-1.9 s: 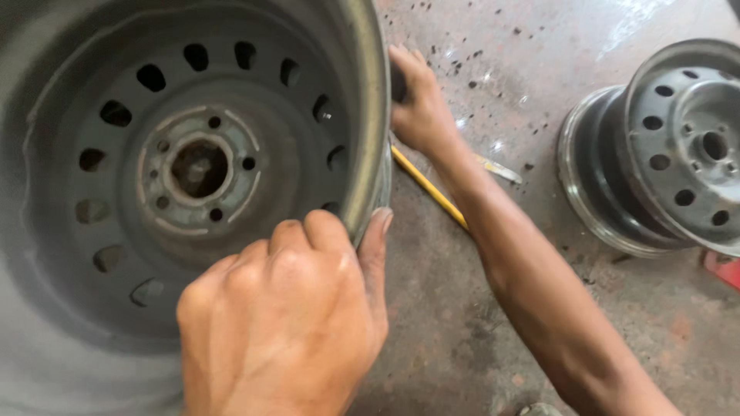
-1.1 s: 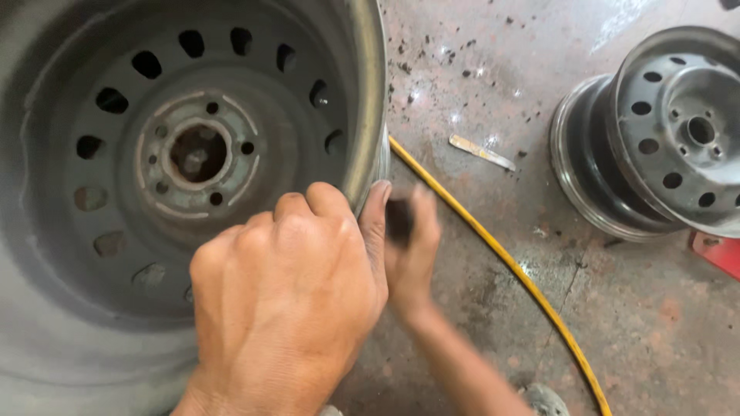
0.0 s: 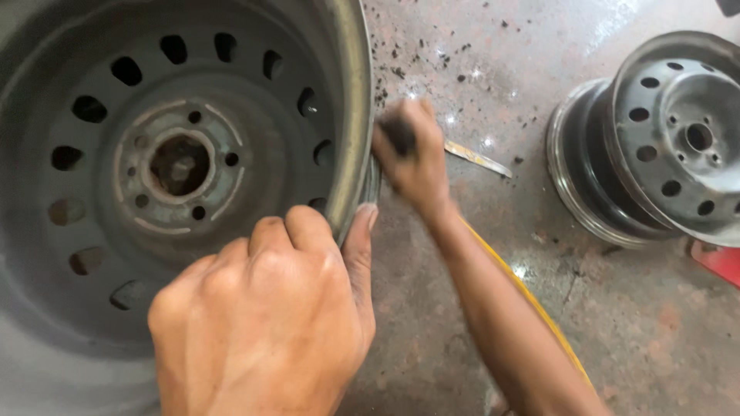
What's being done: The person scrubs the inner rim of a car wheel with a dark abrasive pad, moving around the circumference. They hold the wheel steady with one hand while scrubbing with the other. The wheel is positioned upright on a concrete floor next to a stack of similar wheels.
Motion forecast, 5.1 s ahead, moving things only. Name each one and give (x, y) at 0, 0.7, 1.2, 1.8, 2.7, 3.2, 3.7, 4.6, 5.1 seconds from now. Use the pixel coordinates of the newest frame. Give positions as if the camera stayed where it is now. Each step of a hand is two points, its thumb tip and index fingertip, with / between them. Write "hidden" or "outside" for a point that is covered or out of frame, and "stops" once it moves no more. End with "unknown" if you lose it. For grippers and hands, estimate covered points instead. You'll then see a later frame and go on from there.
large grey five-lug steel wheel rim: (179, 165) (187, 143) (189, 143) (193, 142) (206, 163) (235, 94) (195, 165) (166, 159) (157, 149)
dark abrasive pad: (398, 133) (387, 60) (393, 77) (373, 39) (494, 228) (445, 26) (537, 92) (414, 193) (409, 155)
left hand: (354, 220)/(301, 274) (361, 256)/(310, 283) (364, 251)/(309, 280) (358, 252)/(307, 278) (358, 231)/(303, 248) (287, 281)/(205, 267) (413, 198)/(335, 258) (388, 197)/(321, 246) (385, 196)/(318, 250)
right hand: (374, 142)/(387, 141) (365, 90)/(366, 78) (366, 86)/(363, 88) (344, 54)/(349, 59) (481, 226)/(483, 203) (427, 42)/(434, 8) (540, 86)/(554, 72) (383, 148)/(398, 159) (385, 151)/(395, 145)

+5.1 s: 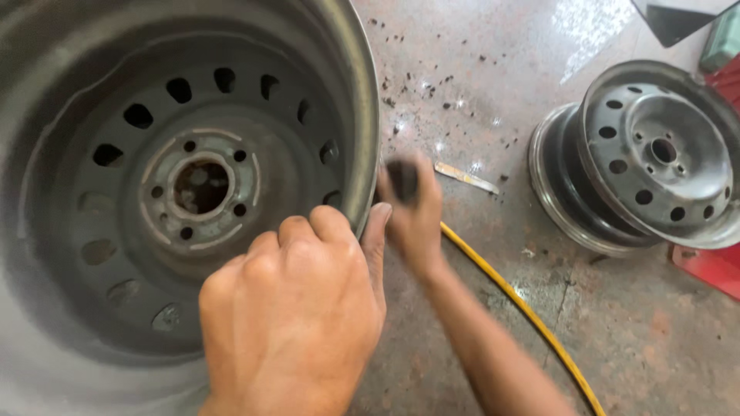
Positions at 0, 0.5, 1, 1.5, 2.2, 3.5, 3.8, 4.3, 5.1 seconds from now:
large grey five-lug steel wheel rim: (201, 187) (213, 185) (210, 176) (214, 196) (199, 193) (200, 194) (200, 193) (200, 187) (222, 189)
dark abrasive pad: (402, 180) (404, 160) (408, 188) (412, 174) (426, 218) (413, 207) (405, 157) (409, 174) (413, 168)
right hand: (381, 178)/(389, 173) (378, 153)/(385, 152) (380, 163)/(385, 161) (419, 192)/(413, 151) (403, 242)/(379, 185) (380, 175)/(392, 192) (377, 153)/(389, 165) (371, 147)/(389, 161) (385, 168)/(393, 178)

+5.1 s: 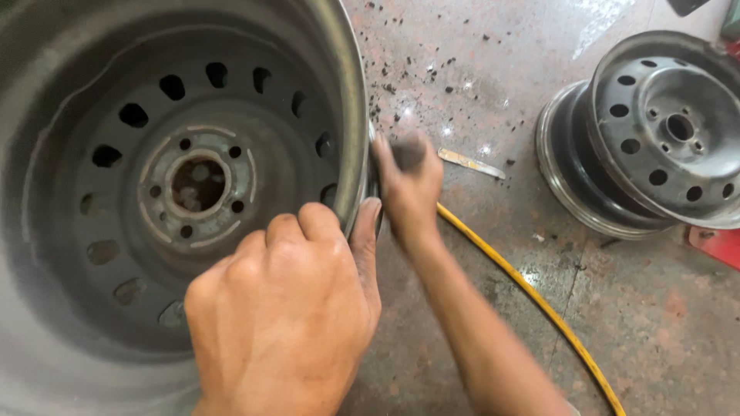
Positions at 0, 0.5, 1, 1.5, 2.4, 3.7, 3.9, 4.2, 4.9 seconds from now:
large grey five-lug steel wheel rim: (198, 185) (198, 183) (200, 180) (194, 173) (189, 171) (187, 172) (186, 171) (190, 178) (178, 184)
dark abrasive pad: (406, 154) (401, 199) (392, 114) (397, 137) (386, 96) (377, 76) (395, 140) (391, 156) (399, 158)
left hand: (367, 206)/(316, 259) (358, 212)/(309, 266) (362, 215)/(314, 270) (362, 215)/(313, 268) (366, 229)/(316, 271) (364, 226)/(313, 269) (366, 227)/(317, 267) (360, 233)/(313, 276) (366, 210)/(315, 265)
right hand: (377, 154)/(386, 165) (370, 172)/(385, 178) (364, 126)/(381, 134) (362, 122)/(375, 133) (365, 101)/(361, 106) (346, 95)/(350, 96) (363, 108)/(359, 109) (370, 114)/(357, 125) (360, 143)/(391, 140)

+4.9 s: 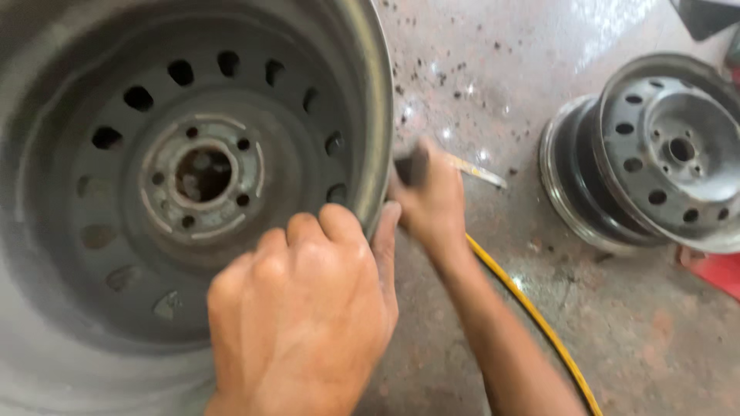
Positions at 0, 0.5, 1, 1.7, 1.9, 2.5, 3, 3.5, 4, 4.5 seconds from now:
large grey five-lug steel wheel rim: (203, 174) (206, 184) (199, 182) (202, 177) (206, 186) (206, 179) (206, 174) (211, 177) (207, 167) (220, 170)
dark abrasive pad: (410, 168) (402, 90) (407, 224) (409, 156) (406, 143) (412, 149) (415, 189) (407, 117) (414, 127) (418, 165)
right hand: (374, 149)/(404, 149) (366, 113)/(392, 112) (380, 189)/(399, 201) (384, 156)/(403, 154) (375, 138)/(398, 142) (383, 146)/(387, 166) (381, 173)/(391, 175) (374, 123)/(395, 134) (381, 133)/(386, 154) (383, 148)/(381, 168)

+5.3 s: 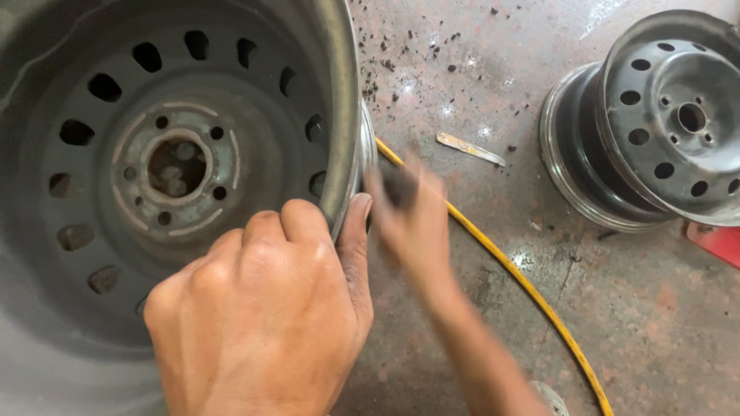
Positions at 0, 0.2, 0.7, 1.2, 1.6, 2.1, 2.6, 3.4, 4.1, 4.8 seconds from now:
large grey five-lug steel wheel rim: (177, 166) (186, 174) (170, 184) (195, 175) (185, 180) (200, 213) (177, 201) (164, 214) (159, 224) (185, 196)
dark abrasive pad: (399, 187) (404, 158) (401, 214) (456, 223) (513, 231) (427, 90) (473, 222) (400, 202) (403, 189) (398, 179)
left hand: (352, 213)/(299, 272) (361, 204)/(303, 262) (356, 206)/(302, 265) (346, 239)/(296, 276) (251, 415)/(158, 390) (308, 342)/(211, 383) (363, 247)/(304, 283) (369, 235)/(320, 242) (364, 215)/(322, 182) (323, 277)/(329, 166)
right hand: (365, 164)/(378, 179) (371, 158)/(376, 176) (370, 181)/(381, 180) (434, 206)/(439, 214) (520, 218)/(515, 220) (440, 74)/(401, 44) (467, 195)/(469, 177) (376, 181)/(394, 176) (368, 160)/(379, 157) (375, 157)/(394, 137)

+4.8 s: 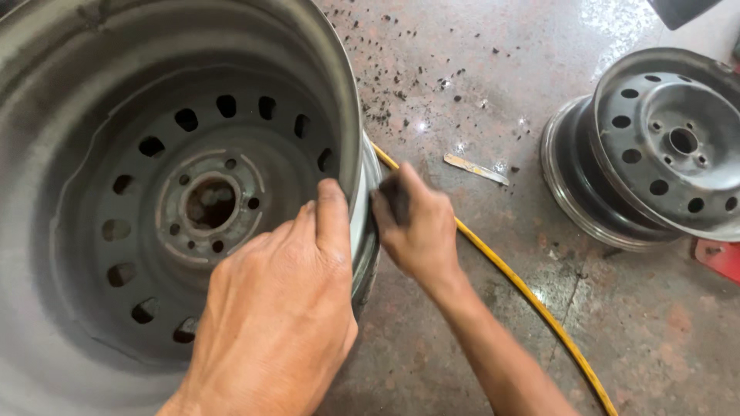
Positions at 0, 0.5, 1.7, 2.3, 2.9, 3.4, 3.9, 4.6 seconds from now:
large grey five-lug steel wheel rim: (210, 203) (202, 213) (228, 208) (236, 189) (211, 192) (199, 206) (192, 201) (190, 204)
dark abrasive pad: (394, 196) (383, 130) (400, 191) (379, 126) (384, 133) (373, 137) (373, 133) (393, 184)
left hand: (318, 274)/(325, 182) (329, 264)/(321, 190) (351, 241)/(317, 197) (350, 248)/(313, 195) (353, 243)/(314, 194) (352, 241)/(317, 208) (360, 243)/(324, 212) (358, 234)/(321, 202)
right hand: (374, 177)/(391, 160) (364, 137)/(376, 129) (373, 171)/(378, 175) (363, 130)/(368, 139) (359, 134)/(371, 140) (360, 148)/(371, 130) (352, 145)/(356, 104) (368, 189)/(384, 189)

